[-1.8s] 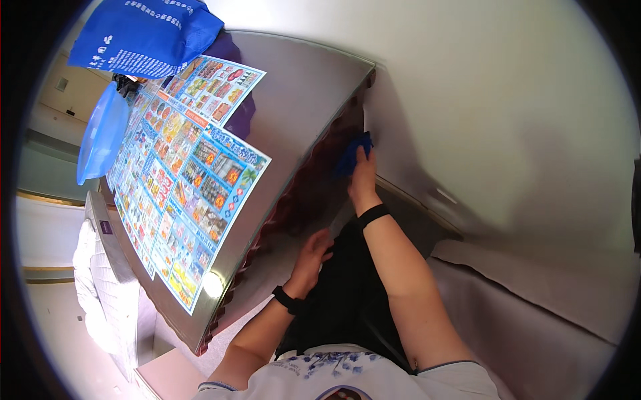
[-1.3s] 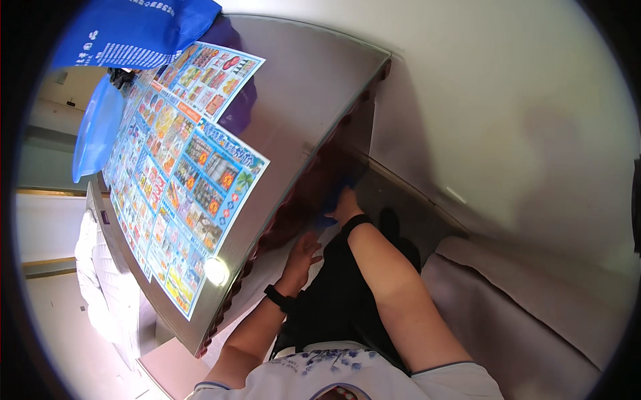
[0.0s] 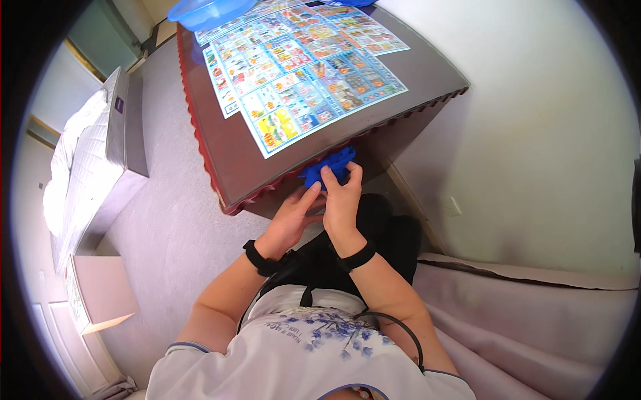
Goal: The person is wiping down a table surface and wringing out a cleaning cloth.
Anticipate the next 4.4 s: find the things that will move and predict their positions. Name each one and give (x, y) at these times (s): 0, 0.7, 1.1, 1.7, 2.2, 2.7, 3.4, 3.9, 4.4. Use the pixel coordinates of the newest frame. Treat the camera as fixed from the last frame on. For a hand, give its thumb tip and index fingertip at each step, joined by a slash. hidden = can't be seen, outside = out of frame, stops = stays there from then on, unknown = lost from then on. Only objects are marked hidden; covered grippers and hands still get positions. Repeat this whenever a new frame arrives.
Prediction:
blue cleaning cloth: (329, 168) (265, 208) (349, 165) (306, 193) (296, 205) (360, 168) (281, 219) (362, 176) (355, 181)
left hand: (320, 185)/(328, 184) (262, 223)/(273, 218) (351, 173)/(357, 171) (302, 203)/(308, 200) (300, 212)/(305, 209) (359, 178)/(362, 174) (291, 219)/(299, 217) (373, 174)/(374, 173) (346, 180)/(350, 181)
right hand: (329, 168)/(340, 163) (268, 214)/(278, 202) (355, 167)/(367, 158) (307, 200)/(315, 191) (298, 205)/(306, 197) (361, 168)/(367, 163) (285, 217)/(288, 215) (372, 196)/(374, 188) (369, 203)/(368, 197)

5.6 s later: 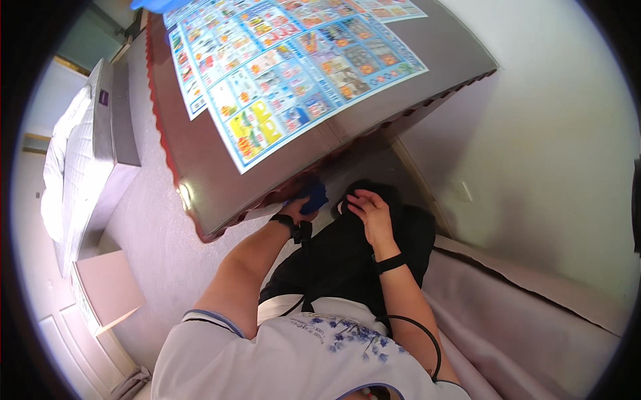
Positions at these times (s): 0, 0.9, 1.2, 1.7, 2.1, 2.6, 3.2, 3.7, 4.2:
blue cleaning cloth: (311, 196) (258, 220) (133, 189) (207, 108) (195, 98) (218, 113) (220, 115) (241, 120) (203, 97)
dark wooden stool: hidden hidden hidden hidden hidden hidden (276, 314) (231, 358) (188, 328)
left hand: (312, 196)/(312, 196) (247, 220)/(253, 214) (141, 202)/(134, 165) (197, 155)/(167, 121) (267, 272)/(270, 270) (291, 275)/(294, 277) (285, 311)/(289, 314) (254, 349)/(262, 351) (210, 338)/(221, 342)
right hand: (364, 198)/(360, 192) (353, 197)/(349, 191) (349, 199)/(343, 194) (327, 204)/(318, 194) (197, 143)/(199, 98) (235, 176)/(228, 139) (232, 188)/(223, 147) (259, 170)/(271, 92) (197, 124)/(205, 77)

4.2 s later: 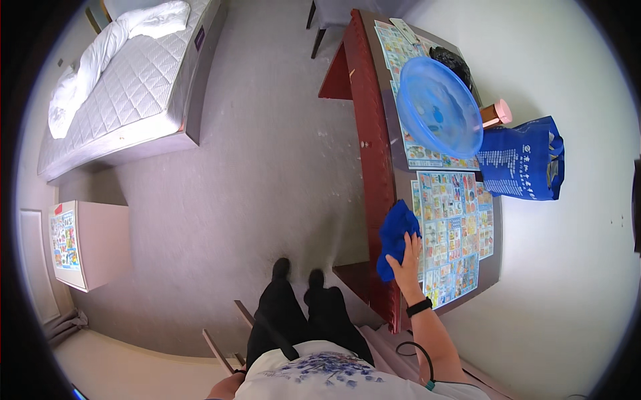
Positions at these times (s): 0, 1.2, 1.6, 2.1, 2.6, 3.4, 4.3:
blue cleaning cloth: (398, 238) (374, 169) (367, 167) (364, 155) (377, 140) (380, 103) (381, 108)
dark wooden stool: (228, 342) (228, 191) (240, 157) hidden hidden hidden hidden
left hand: (259, 357)/(261, 359) (243, 219)/(241, 226) (248, 184)/(245, 190) (250, 152)/(245, 157) (277, 111)/(275, 116) (365, 120)/(387, 118) (372, 121)/(391, 118)
right hand: (391, 258)/(411, 234) (376, 185)/(385, 170) (361, 180)/(381, 168) (362, 164)/(382, 160) (371, 151)/(388, 143) (390, 121)/(400, 117) (444, 149)/(438, 148)

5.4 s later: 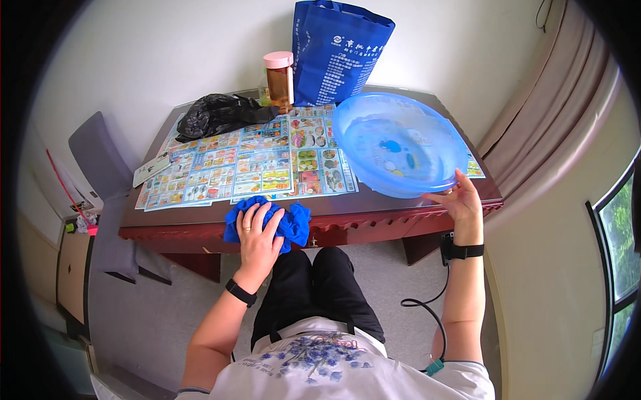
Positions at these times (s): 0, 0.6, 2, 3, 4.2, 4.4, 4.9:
blue cleaning cloth: (267, 224) (268, 223) (401, 209) (277, 218) (223, 228) (196, 230) (196, 235)
translucent blue plastic basin: (399, 144) (435, 131) (439, 125) stops
left hand: (279, 236)/(285, 213) (280, 236)/(284, 213) (425, 224)/(430, 212) (284, 243)/(289, 225) (229, 245)/(223, 228) (203, 247)/(194, 230) (201, 248)/(193, 230)
right hand: (459, 171)/(452, 165) (480, 154)/(482, 160) (432, 235)/(439, 215) (297, 242)/(292, 222) (246, 244)/(239, 228) (218, 243)/(210, 231) (218, 240)/(211, 230)

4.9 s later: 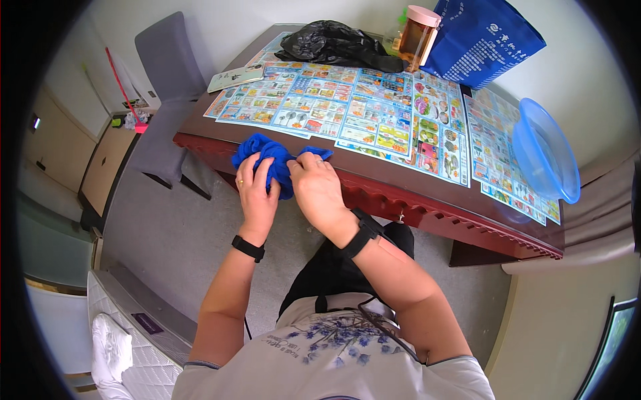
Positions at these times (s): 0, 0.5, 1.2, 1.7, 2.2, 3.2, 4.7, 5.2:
blue cleaning cloth: (274, 164) (342, 187) (436, 210) (412, 203) (297, 172) (203, 142) (203, 156) (248, 170)
left hand: (274, 180)/(273, 158) (336, 204)/(342, 186) (429, 232)/(447, 217) (400, 222)/(414, 207) (296, 188)/(296, 170) (194, 150)/(192, 132) (200, 160)/(198, 141) (248, 179)/(252, 157)
right hand: (301, 178)/(296, 164) (372, 206)/(368, 195) (463, 232)/(463, 218) (433, 220)/(433, 207) (316, 188)/(316, 172) (347, 166)/(341, 159) stops

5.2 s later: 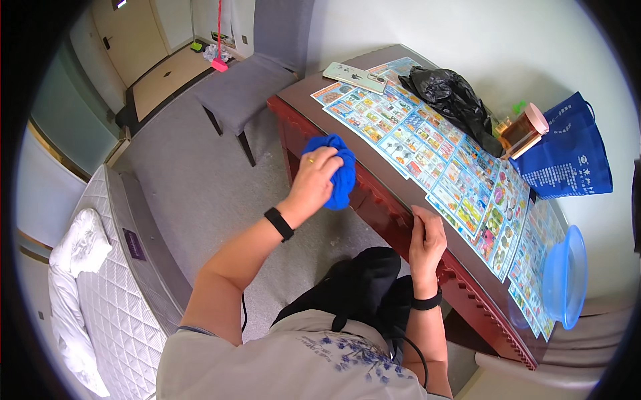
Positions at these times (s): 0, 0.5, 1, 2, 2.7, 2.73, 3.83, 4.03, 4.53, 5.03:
blue cleaning cloth: (333, 171) (370, 206) (330, 166) (394, 224) (377, 219) (378, 221) (438, 267) (426, 272) (449, 290) (464, 303)
left hand: (327, 179)/(344, 162) (366, 217)/(384, 204) (320, 173)/(336, 158) (387, 234)/(394, 216) (375, 226)/(372, 207) (377, 228)/(374, 210) (421, 282)/(441, 265) (412, 277)/(430, 265) (433, 297)/(455, 286) (450, 314)/(472, 306)

